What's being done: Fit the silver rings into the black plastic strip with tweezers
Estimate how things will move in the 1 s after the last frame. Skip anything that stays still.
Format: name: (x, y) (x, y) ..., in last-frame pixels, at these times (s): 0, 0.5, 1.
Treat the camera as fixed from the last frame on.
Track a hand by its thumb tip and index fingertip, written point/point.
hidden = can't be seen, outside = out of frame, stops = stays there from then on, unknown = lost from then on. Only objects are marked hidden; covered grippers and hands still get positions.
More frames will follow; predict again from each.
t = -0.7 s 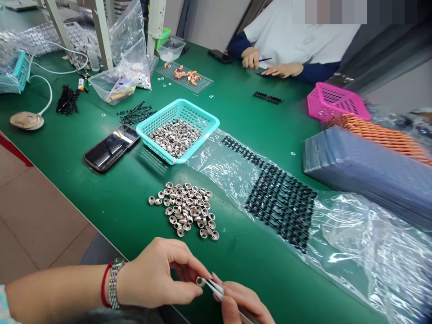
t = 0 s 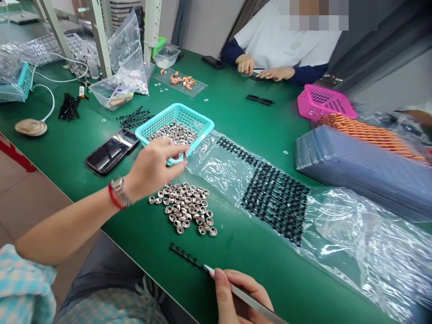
silver ring: hidden (180, 230) (186, 261)
left hand: (183, 166)/(191, 153) (178, 229)/(180, 233) (186, 263)/(190, 270)

